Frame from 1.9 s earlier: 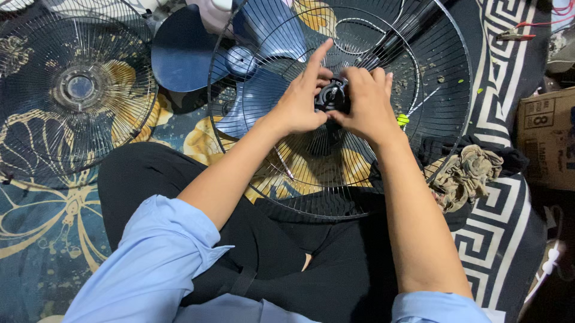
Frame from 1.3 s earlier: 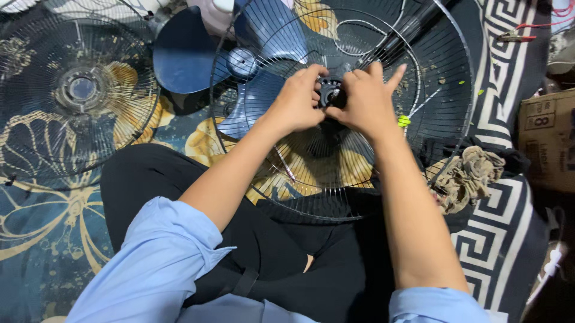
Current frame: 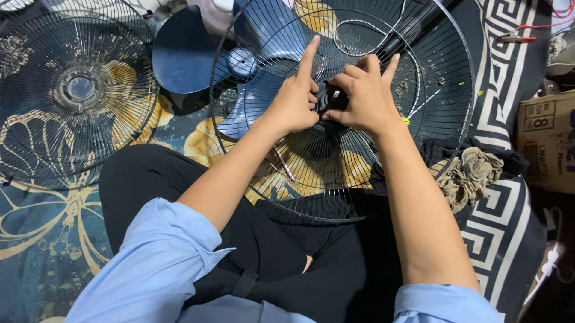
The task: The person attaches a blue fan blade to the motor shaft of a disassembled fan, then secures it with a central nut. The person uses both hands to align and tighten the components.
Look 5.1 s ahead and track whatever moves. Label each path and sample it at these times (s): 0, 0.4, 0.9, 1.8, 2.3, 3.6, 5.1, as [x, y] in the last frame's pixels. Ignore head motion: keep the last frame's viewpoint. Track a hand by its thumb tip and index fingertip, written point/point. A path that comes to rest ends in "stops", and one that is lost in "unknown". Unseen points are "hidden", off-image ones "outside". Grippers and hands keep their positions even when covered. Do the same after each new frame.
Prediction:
blue three-blade fan propeller: [241, 61] [241, 61] [241, 61] [241, 61] [241, 61] [241, 61] [107, 1]
left hand: [317, 112]/[314, 37] [320, 121]/[309, 42] [321, 123]/[313, 85] [320, 114]/[317, 92] [324, 117]/[319, 73] [251, 52]/[253, 43] outside
right hand: [328, 120]/[332, 85] [319, 103]/[344, 91] [331, 115]/[341, 89] [325, 107]/[347, 101] [327, 107]/[351, 98] [318, 101]/[345, 94] [370, 72]/[360, 69]

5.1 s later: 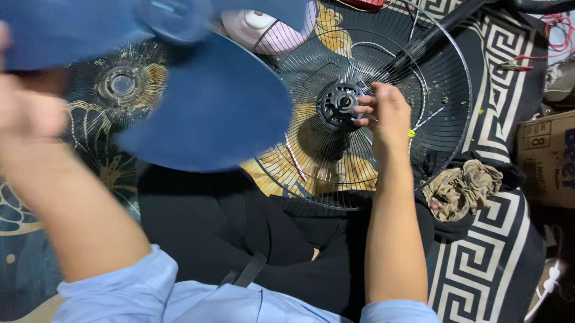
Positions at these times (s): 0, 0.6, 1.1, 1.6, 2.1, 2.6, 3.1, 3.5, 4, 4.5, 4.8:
blue three-blade fan propeller: [175, 16] [339, 94] [336, 101] [341, 97] [341, 99] [343, 99] [348, 100] [345, 97] [352, 80] [363, 81] [368, 88]
black wire fan guard with motor: [343, 104] [343, 104] [343, 104] [343, 104] [343, 104] [343, 104] [343, 104] [349, 108] [354, 98] stops
left hand: [9, 31]/outside [251, 75]/[256, 67] [283, 88]/[256, 43] [338, 124]/[345, 76] [341, 123]/[342, 78] [332, 121]/[352, 82] [356, 121]/[330, 81] [321, 111]/[361, 84] [350, 99]/[356, 57] [356, 99]/[366, 53] [350, 112]/[376, 64]
right hand: [381, 83]/[373, 83] [417, 118]/[414, 116] [411, 124]/[405, 122] [422, 139]/[436, 126] [405, 138]/[408, 134] [411, 143]/[413, 137] [451, 150]/[500, 143] [450, 147]/[438, 145] [455, 139]/[443, 137] [452, 137]/[440, 137] [447, 140]/[435, 143]

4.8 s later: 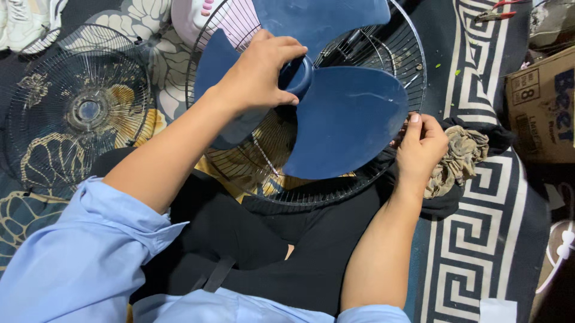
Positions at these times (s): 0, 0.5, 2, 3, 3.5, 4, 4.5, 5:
blue three-blade fan propeller: [295, 75] [296, 87] [289, 88] [297, 90] [296, 75] [284, 55] [281, 77] [273, 82]
black wire fan guard with motor: [305, 87] [305, 90] [302, 92] [309, 90] [314, 85] [318, 87] [291, 84] [295, 87]
left hand: [293, 104]/[304, 48] [287, 118]/[307, 65] [287, 113]/[293, 62] [301, 117]/[290, 84] [301, 95]/[285, 71] [280, 65]/[266, 49] [276, 71]/[278, 56] [283, 98]/[268, 60]
right hand: [416, 113]/[406, 119] [417, 114]/[408, 119] [415, 114]/[404, 119] [419, 111]/[407, 116] [417, 107]/[413, 105] [416, 111]/[442, 97] [293, 119]/[299, 95] [299, 105]/[293, 102]

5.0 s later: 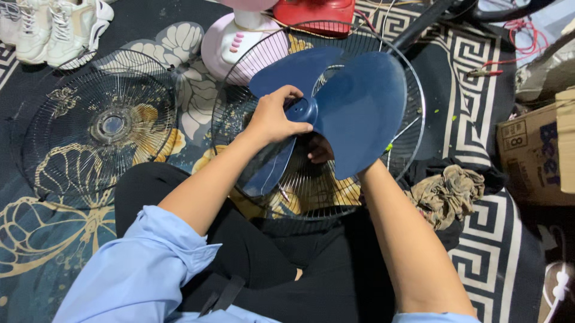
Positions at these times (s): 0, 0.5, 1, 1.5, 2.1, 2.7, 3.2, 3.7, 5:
blue three-blade fan propeller: [302, 112] [299, 59] [310, 82] [315, 86] [313, 88] [315, 88] [315, 89] [317, 90] [311, 103]
black wire fan guard with motor: [313, 120] [314, 114] [321, 111] [318, 111] [314, 108] [315, 110] [313, 109] [316, 109] [318, 109]
left hand: [310, 126]/[299, 94] [294, 68]/[293, 52] [312, 92]/[302, 74] [320, 101]/[307, 81] [318, 103]/[307, 84] [317, 100]/[305, 81] [316, 101]/[306, 81] [318, 106]/[312, 80] [298, 119]/[324, 83]
right hand: [318, 135]/[310, 133] [316, 135]/[310, 103] [316, 110]/[312, 97] [310, 117]/[305, 107] [311, 111]/[308, 108] [309, 110]/[306, 109] [308, 112]/[305, 110] [315, 115]/[310, 110] [405, 138]/[445, 130]

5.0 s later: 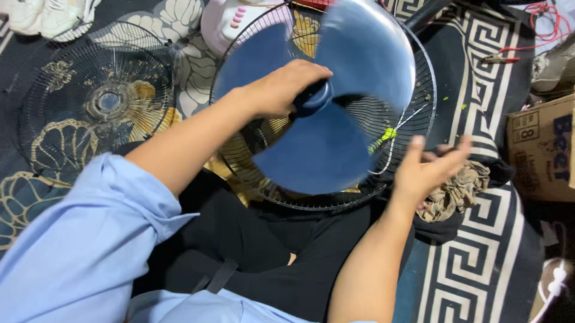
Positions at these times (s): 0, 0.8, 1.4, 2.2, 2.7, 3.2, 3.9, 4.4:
blue three-blade fan propeller: [314, 92] [313, 94] [313, 98] [311, 101] [310, 101] [309, 101] [305, 99] [313, 110]
black wire fan guard with motor: [321, 100] [320, 106] [320, 109] [319, 111] [319, 111] [310, 112] stops
left hand: [298, 110]/[329, 70] [309, 111]/[309, 79] [307, 110]/[317, 77] [298, 117]/[324, 89] [300, 116]/[320, 87] [310, 120]/[300, 84] [301, 119]/[300, 92] [297, 123]/[303, 96]
right hand: [417, 138]/[464, 132] [416, 143]/[412, 141] [415, 146]/[413, 143] [414, 145]/[413, 142] [414, 144]/[411, 140] [379, 114]/[383, 102] [316, 114]/[311, 106] [307, 125]/[330, 112]

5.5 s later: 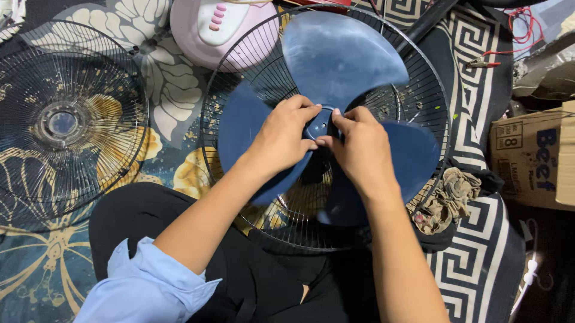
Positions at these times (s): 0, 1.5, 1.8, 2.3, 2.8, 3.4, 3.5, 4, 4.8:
left hand: [315, 147]/[319, 109] [316, 139]/[315, 107] [317, 144]/[332, 108] [314, 132]/[315, 100] [313, 124]/[314, 106] [311, 132]/[336, 96] [310, 128]/[331, 92] [263, 127]/[261, 125] [226, 91]/[230, 90]
right hand: [320, 140]/[333, 112] [324, 136]/[328, 138] [338, 141]/[339, 115] [323, 141]/[326, 136] [321, 139]/[335, 135] [334, 143]/[337, 116] [331, 140]/[340, 118] [327, 137]/[340, 133] [323, 146]/[335, 127]

